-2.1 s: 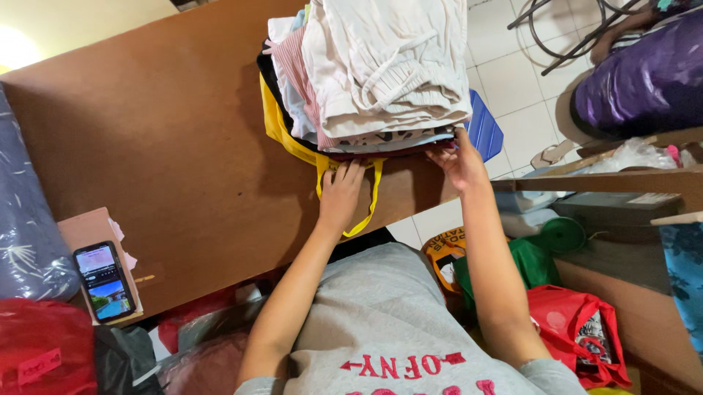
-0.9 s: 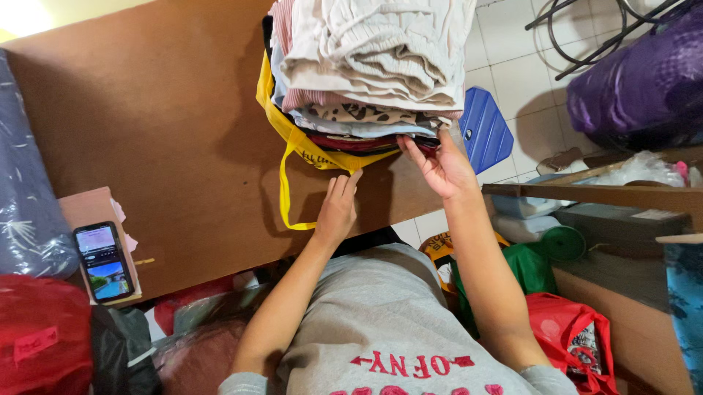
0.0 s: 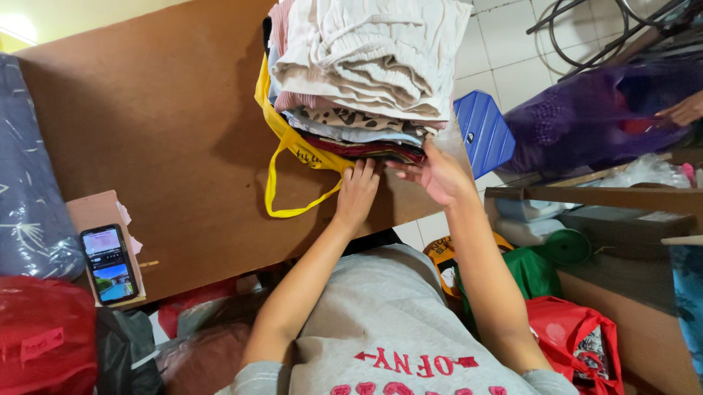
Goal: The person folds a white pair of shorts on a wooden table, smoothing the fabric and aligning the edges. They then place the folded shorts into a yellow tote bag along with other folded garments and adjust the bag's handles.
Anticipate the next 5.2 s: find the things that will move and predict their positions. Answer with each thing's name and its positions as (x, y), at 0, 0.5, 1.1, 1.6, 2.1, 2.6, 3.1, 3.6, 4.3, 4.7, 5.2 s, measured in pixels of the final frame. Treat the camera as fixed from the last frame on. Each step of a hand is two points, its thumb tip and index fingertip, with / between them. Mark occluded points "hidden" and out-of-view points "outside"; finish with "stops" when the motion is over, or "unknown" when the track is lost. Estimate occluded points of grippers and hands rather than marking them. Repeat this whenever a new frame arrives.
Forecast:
yellow tote bag: (310, 156) (315, 157) (311, 153) (299, 148) (295, 150) (289, 149) (299, 147) (301, 150) (306, 146) (308, 150) (282, 152)
stack of folded clothes topped with white shorts: (366, 71) (363, 71) (365, 76) (361, 69) (358, 72) (352, 66) (363, 64) (363, 59) (363, 59) (363, 60) (344, 84)
left hand: (372, 183)/(372, 172) (376, 180)/(380, 175) (369, 183)/(373, 179) (391, 159)/(430, 131) (384, 154)/(423, 127) (382, 164)/(416, 124) (393, 168)/(430, 117) (397, 159)/(436, 114) (388, 155)/(417, 123) (402, 164)/(418, 131) (342, 183)/(361, 168)
right hand: (428, 137)/(403, 139) (401, 158)/(396, 148) (394, 173)/(398, 168) (401, 168)/(394, 162) (375, 188)/(394, 162) (389, 168)/(393, 163) (405, 168)/(406, 154) (410, 164)/(404, 156) (418, 161)/(409, 156) (424, 151)/(420, 154) (372, 187)/(361, 193)

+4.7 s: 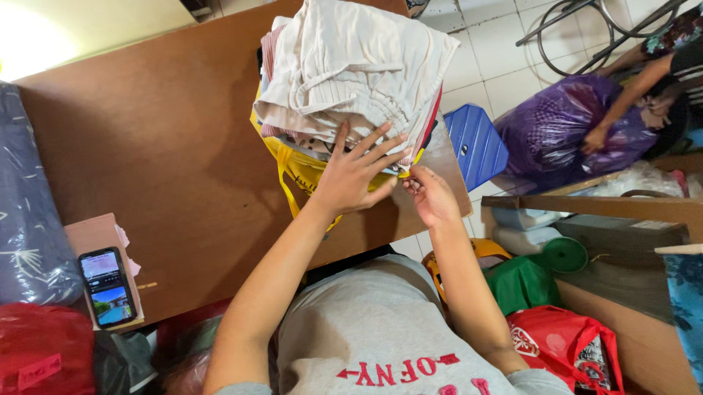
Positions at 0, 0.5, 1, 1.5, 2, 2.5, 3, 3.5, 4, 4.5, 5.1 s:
yellow tote bag: (301, 168) (275, 171) (286, 180) (255, 175) (233, 182) (350, 177) (342, 184) (339, 177) (335, 172) (333, 181) (335, 185)
stack of folded clothes topped with white shorts: (349, 82) (333, 105) (342, 107) (311, 108) (290, 104) (279, 100) (276, 97) (262, 88) (256, 85) (260, 92) (254, 96)
left hand: (392, 182)/(406, 150) (334, 201)/(351, 186) (417, 165)/(444, 133) (392, 193)/(422, 153) (369, 168)/(389, 133) (359, 157)/(380, 136) (345, 181)/(361, 137) (338, 164)/(348, 120) (333, 154)/(344, 109) (327, 175)/(342, 136) (325, 180)/(334, 147)
right hand: (415, 166)/(411, 169) (365, 203)/(354, 209) (430, 150)/(428, 140) (411, 159)/(410, 144) (374, 169)/(371, 166) (368, 160)/(368, 160) (367, 161)/(365, 154) (360, 150)/(361, 147) (351, 130)/(349, 133) (366, 148)/(358, 151) (377, 141)/(357, 150)

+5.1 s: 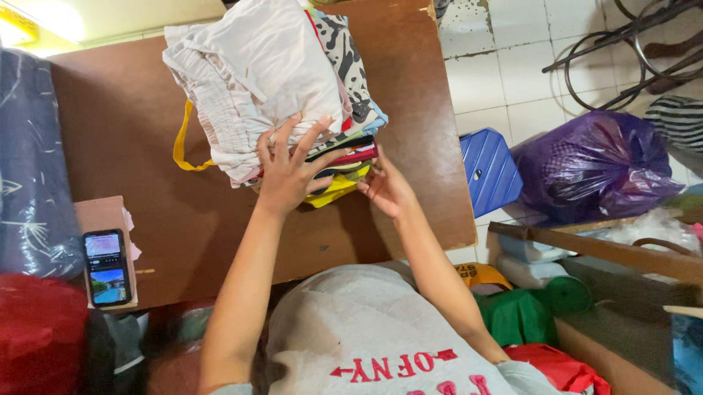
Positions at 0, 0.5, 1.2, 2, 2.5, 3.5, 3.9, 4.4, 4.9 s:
yellow tote bag: (338, 187) (344, 187) (338, 190) (361, 179) (285, 199) (358, 199) (289, 202) (290, 201) (346, 191)
stack of folded clothes topped with white shorts: (269, 90) (278, 96) (294, 103) (288, 98) (284, 104) (297, 108) (291, 105) (283, 104) (284, 101)
left hand: (329, 181)/(342, 149) (332, 183)/(348, 158) (299, 208)/(302, 190) (339, 189)/(342, 171) (358, 184)/(367, 164) (362, 185)/(375, 141) (356, 179)/(372, 137) (361, 174)/(363, 138) (346, 168)/(351, 131)
right hand: (385, 149)/(365, 155) (371, 160)/(370, 160) (379, 162)/(377, 162) (388, 151)/(384, 152) (382, 177)/(380, 184) (392, 171)/(386, 170) (385, 168)/(383, 164) (387, 164)/(384, 158) (394, 172)/(388, 173)

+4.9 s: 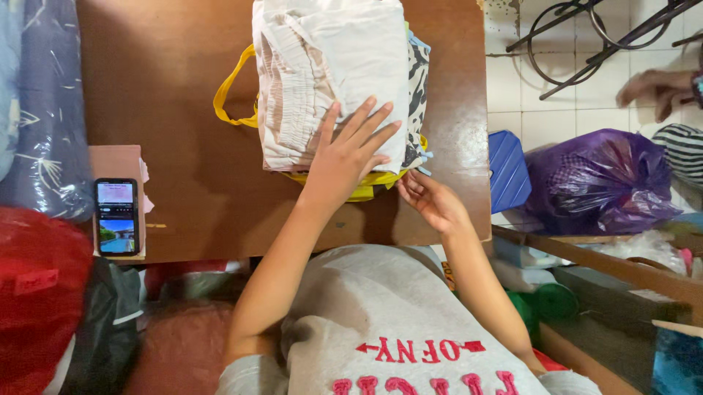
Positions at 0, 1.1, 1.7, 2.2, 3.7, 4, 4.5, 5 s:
yellow tote bag: (368, 187) (368, 190) (321, 204) (342, 198) (311, 170) (259, 137) (253, 172) (251, 170)
stack of folded clothes topped with white shorts: (335, 88) (327, 99) (322, 99) (309, 98) (353, 86) (345, 110) (335, 121) (346, 117)
left hand: (385, 164)/(398, 128) (357, 168)/(366, 157) (286, 180)/(278, 173) (295, 170)/(293, 170) (407, 197)/(411, 166) (313, 198)/(316, 193) (401, 195)/(422, 158) (395, 175)/(430, 147)
right hand: (420, 174)/(413, 174) (428, 139)/(434, 148) (290, 187)/(266, 160) (301, 172)/(284, 144) (410, 195)/(418, 177) (351, 233)/(348, 216) (409, 151)/(411, 133) (395, 184)/(396, 172)

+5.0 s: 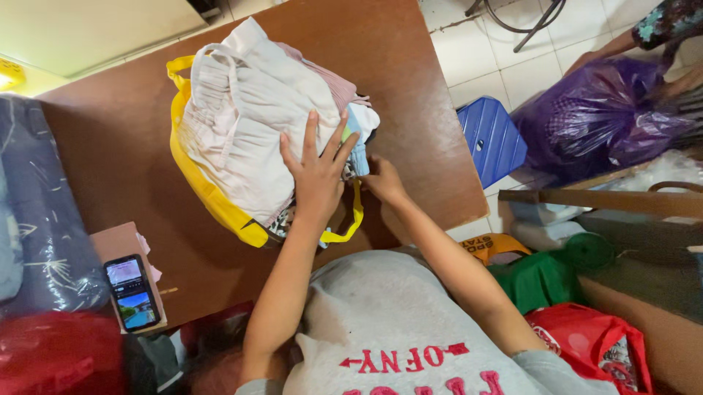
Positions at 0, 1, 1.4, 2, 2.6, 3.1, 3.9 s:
yellow tote bag: (218, 202) (214, 210) (211, 211) (208, 211) (308, 188) (306, 193) (324, 175)
stack of folded clothes topped with white shorts: (267, 129) (257, 129) (255, 125) (243, 118) (208, 127) (207, 133) (229, 136)
left hand: (336, 169)/(356, 132) (351, 178)/(369, 121) (344, 146)/(350, 135) (334, 140)/(341, 123) (303, 154)/(305, 135) (308, 160)/(305, 138) (314, 183)/(303, 132)
right hand: (360, 174)/(358, 163) (360, 152)/(351, 141) (368, 161)/(365, 154) (341, 151)/(338, 146) (332, 159)/(329, 148) (325, 145)/(328, 140) (360, 126)/(345, 143)

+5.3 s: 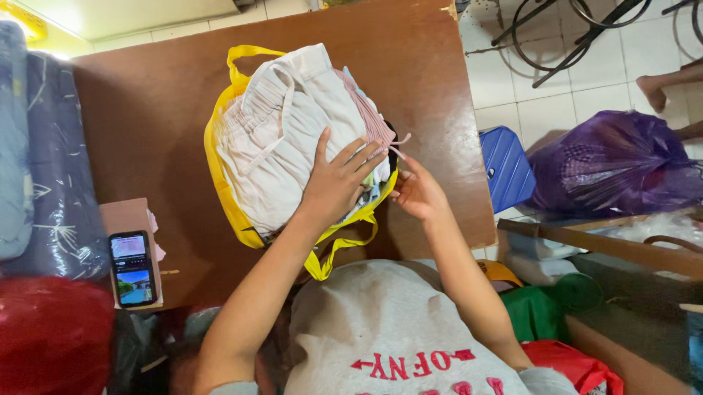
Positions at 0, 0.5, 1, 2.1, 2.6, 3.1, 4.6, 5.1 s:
yellow tote bag: (351, 217) (353, 217) (322, 233) (309, 184) (293, 174) (281, 171) (267, 160) (266, 152)
stack of folded clothes topped with white shorts: (299, 143) (290, 152) (288, 157) (291, 165) (291, 169) (285, 167) (265, 165) (249, 135)
left hand: (360, 187)/(383, 152) (349, 200)/(361, 173) (332, 149)/(333, 122) (337, 160)/(336, 123) (343, 141)/(332, 115) (342, 155)/(336, 122) (162, 226)/(122, 205) (186, 230)/(198, 213)
right hand: (408, 154)/(393, 164) (377, 162)/(376, 160) (383, 160)/(380, 169) (376, 90)/(392, 97) (364, 111)/(381, 93) (379, 117)/(383, 139) (322, 250)/(286, 200) (386, 165)/(374, 159)

